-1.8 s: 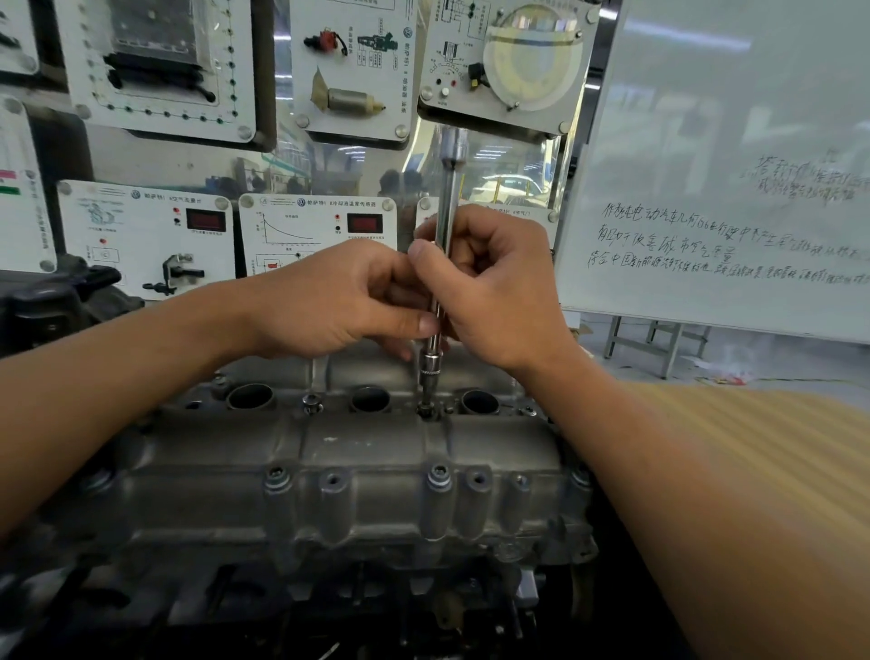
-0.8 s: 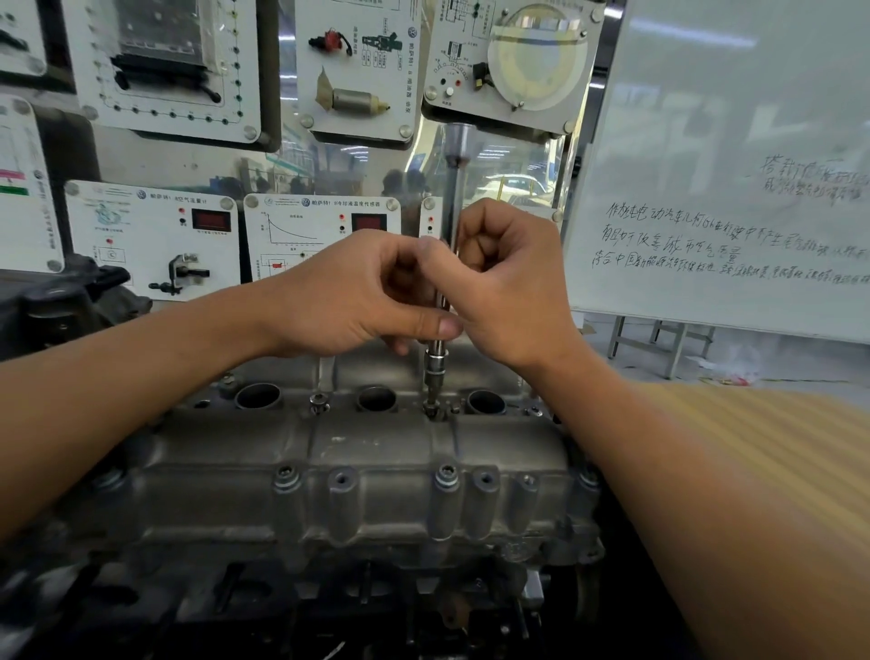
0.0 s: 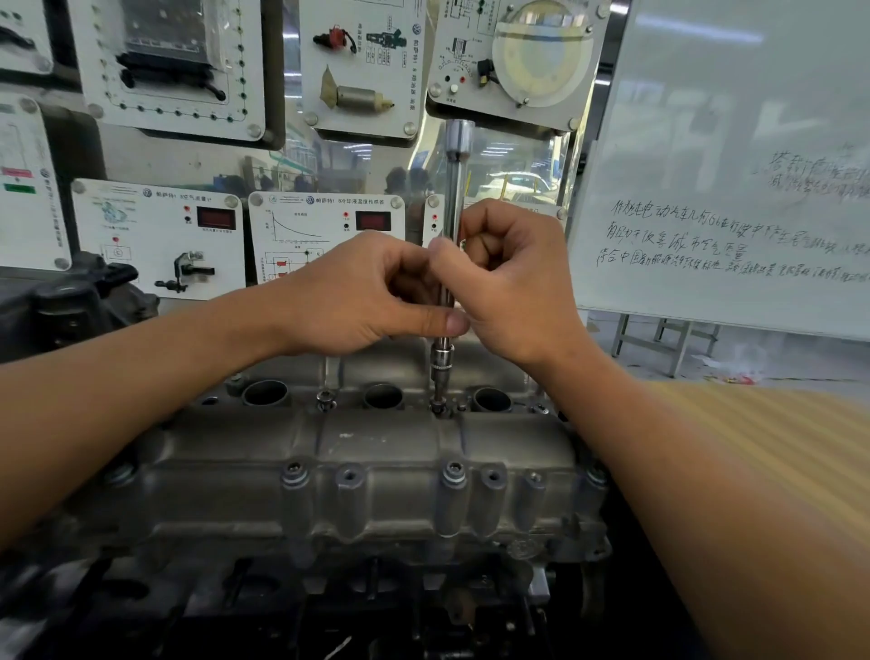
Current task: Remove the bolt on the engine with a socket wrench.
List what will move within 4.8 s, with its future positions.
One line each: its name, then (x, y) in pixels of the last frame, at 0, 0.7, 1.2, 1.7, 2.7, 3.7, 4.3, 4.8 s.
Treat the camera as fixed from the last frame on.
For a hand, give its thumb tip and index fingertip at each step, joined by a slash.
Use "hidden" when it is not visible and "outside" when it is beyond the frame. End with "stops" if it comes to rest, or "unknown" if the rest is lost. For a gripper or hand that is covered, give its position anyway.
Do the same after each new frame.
chrome socket wrench extension bar: (450, 264) (451, 262) (482, 264) (471, 260) (453, 259) (487, 266) (501, 280) (596, 275)
left hand: (468, 322)/(469, 314) (465, 324)/(459, 304) (456, 329)/(480, 325) (454, 336)/(470, 323) (469, 329)/(466, 308) (454, 334)/(483, 320) (454, 318)/(469, 297) (570, 331)/(582, 329)
right hand: (439, 244)/(468, 261) (444, 249)/(470, 274) (431, 229)/(451, 264) (433, 238)/(452, 269) (434, 228)/(471, 267) (455, 221)/(471, 255) (488, 220)/(508, 272) (569, 204)/(615, 259)

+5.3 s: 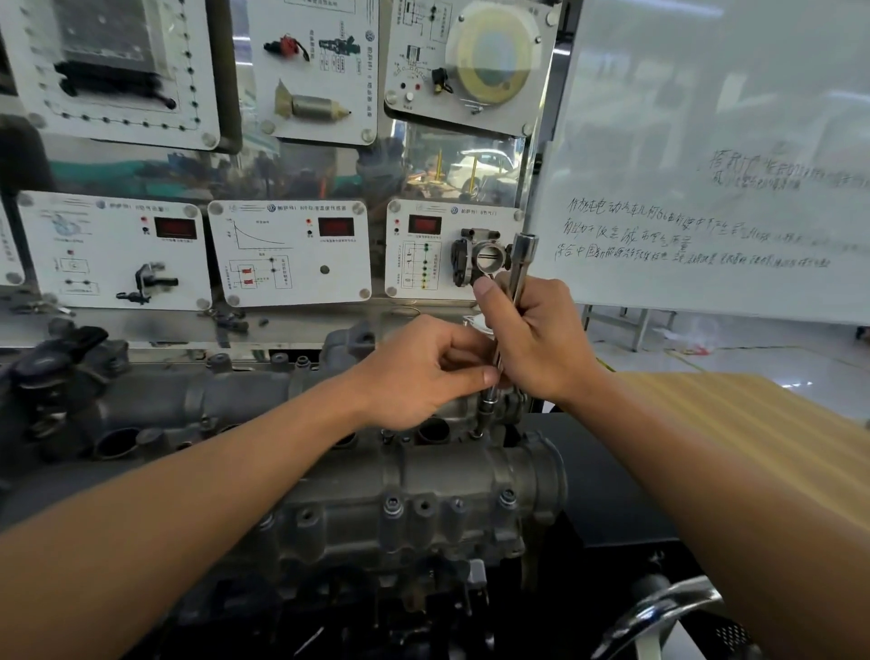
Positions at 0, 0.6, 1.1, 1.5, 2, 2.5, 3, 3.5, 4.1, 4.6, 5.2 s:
left hand: (488, 374)/(500, 368) (507, 381)/(503, 371) (489, 371)/(502, 369) (519, 364)/(521, 349) (521, 373)/(527, 331) (506, 380)/(516, 364) (510, 382)/(503, 367) (503, 373)/(509, 361) (498, 361)/(514, 346) (513, 357)/(497, 344) (528, 372)/(490, 351)
right hand: (481, 275)/(514, 326) (478, 274)/(516, 314) (448, 219)/(511, 272) (457, 277)/(507, 294) (471, 265)/(483, 293) (482, 260)/(466, 296) (473, 267)/(468, 309) (468, 263)/(521, 304) (487, 289)/(501, 310) (485, 302)/(509, 290) (471, 283)/(509, 298)

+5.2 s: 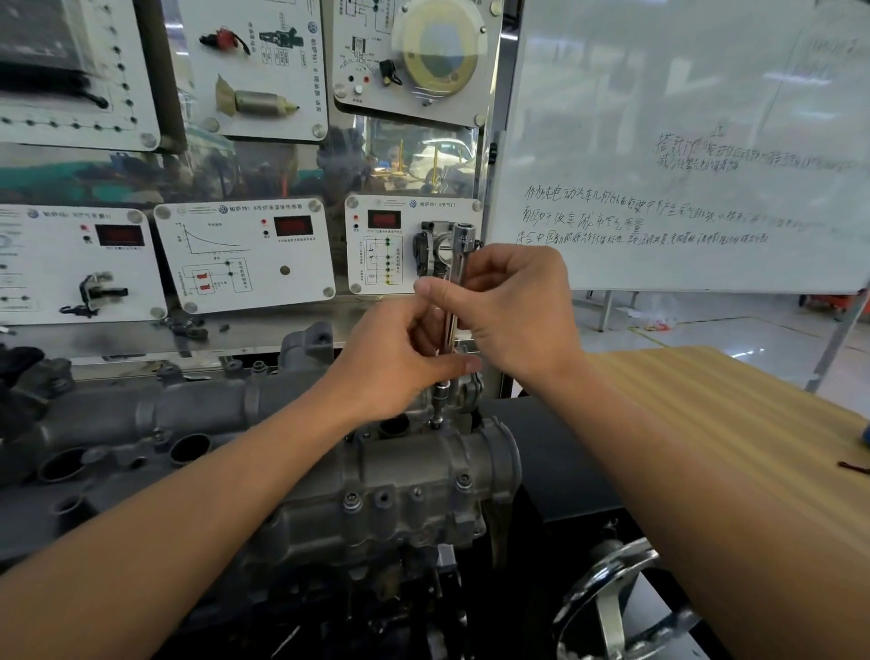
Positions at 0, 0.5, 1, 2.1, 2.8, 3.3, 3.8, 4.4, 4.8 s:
chrome socket wrench extension bar: (449, 324) (457, 323) (453, 319) (440, 317) (444, 317) (475, 292) (812, 380) outside (867, 574)
left hand: (479, 360)/(443, 343) (460, 361)/(459, 329) (451, 363)/(460, 353) (466, 372)/(443, 355) (461, 379)/(470, 362) (477, 352)/(478, 347) (813, 430)/(797, 445) (855, 574)/(840, 570) outside/(830, 568)
right hand: (417, 279)/(454, 291) (441, 273)/(445, 283) (444, 268)/(433, 269) (424, 298)/(416, 261) (429, 301)/(420, 280) (467, 257)/(457, 249) (799, 330)/(794, 343) outside outside

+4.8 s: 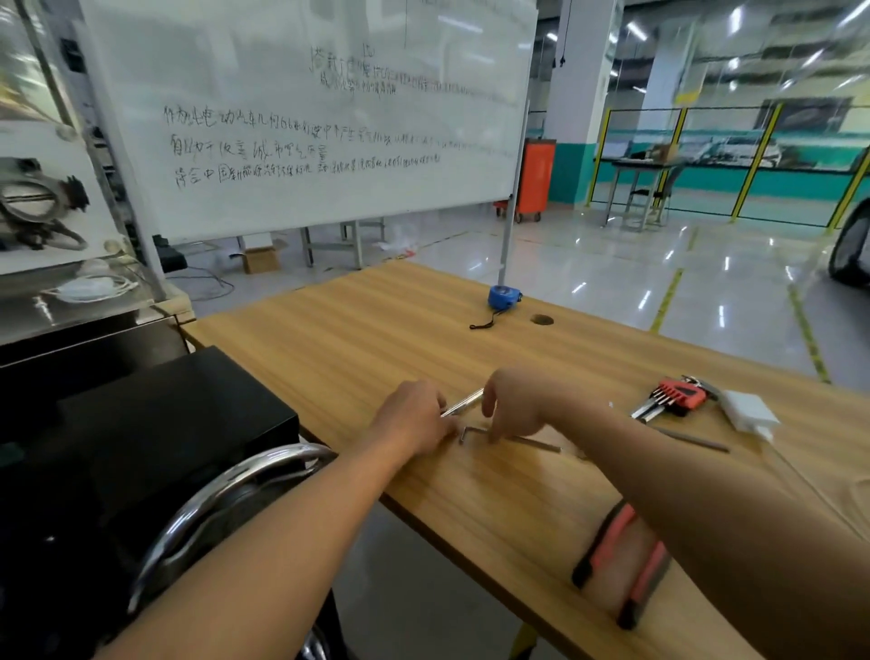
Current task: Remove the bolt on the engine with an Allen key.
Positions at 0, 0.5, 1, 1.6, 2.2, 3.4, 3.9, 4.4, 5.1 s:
silver L-shaped Allen key: (513, 438) (416, 440) hidden outside outside outside outside outside outside
left hand: (461, 415)/(444, 411) (369, 441)/(378, 403) unknown
right hand: (485, 434)/(491, 420) (378, 442)/(395, 434) unknown

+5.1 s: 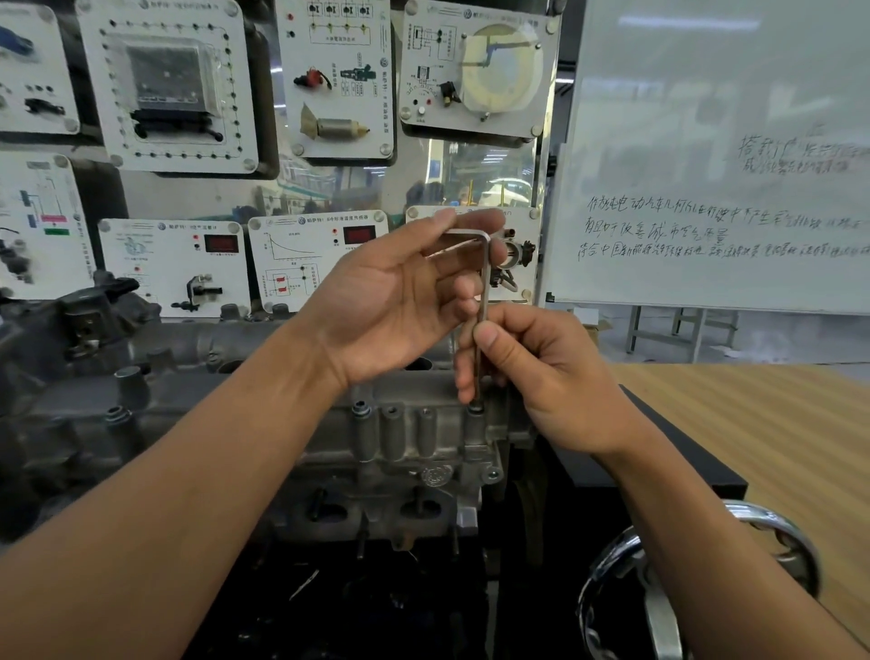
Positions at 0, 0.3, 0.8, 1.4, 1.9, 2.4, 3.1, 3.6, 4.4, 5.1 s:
left hand: (462, 220)/(511, 228) (525, 225)/(496, 252) (480, 226)/(514, 245) (466, 225)/(513, 226) (534, 223)/(500, 234) (468, 230)/(503, 234) (540, 221)/(496, 238) (496, 231)/(497, 243) (529, 219)/(505, 233) (475, 228)/(517, 250)

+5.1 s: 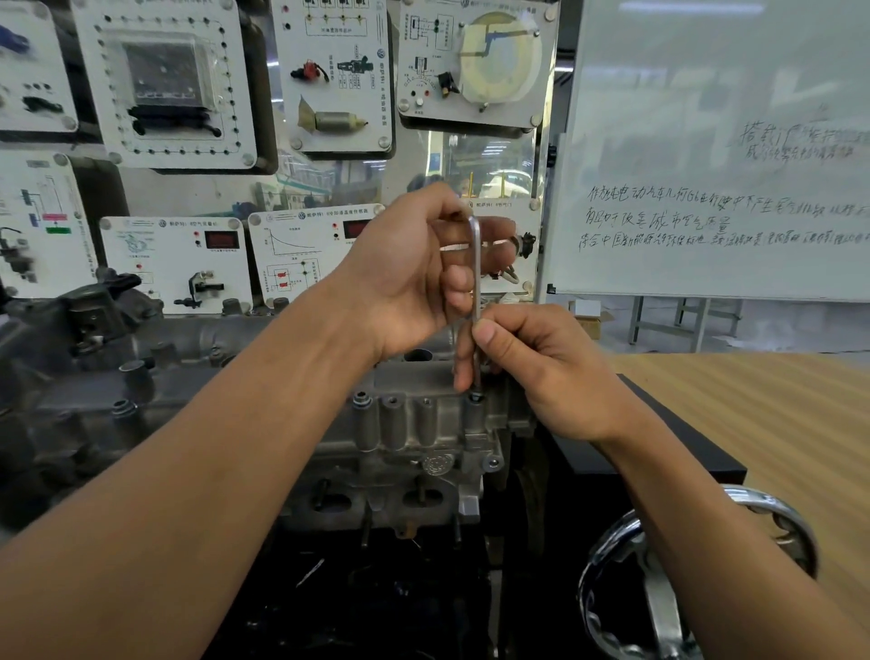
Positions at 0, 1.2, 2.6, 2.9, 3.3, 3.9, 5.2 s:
left hand: (472, 218)/(515, 240) (502, 213)/(506, 244) (503, 212)/(506, 238) (453, 219)/(507, 234) (510, 198)/(503, 224) (464, 210)/(511, 235) (466, 209)/(524, 206)
right hand: (472, 319)/(458, 358) (461, 330)/(456, 363) (464, 330)/(464, 365) (463, 330)/(454, 363) (467, 333)/(458, 364) (465, 338)/(455, 366) (464, 335)/(471, 371)

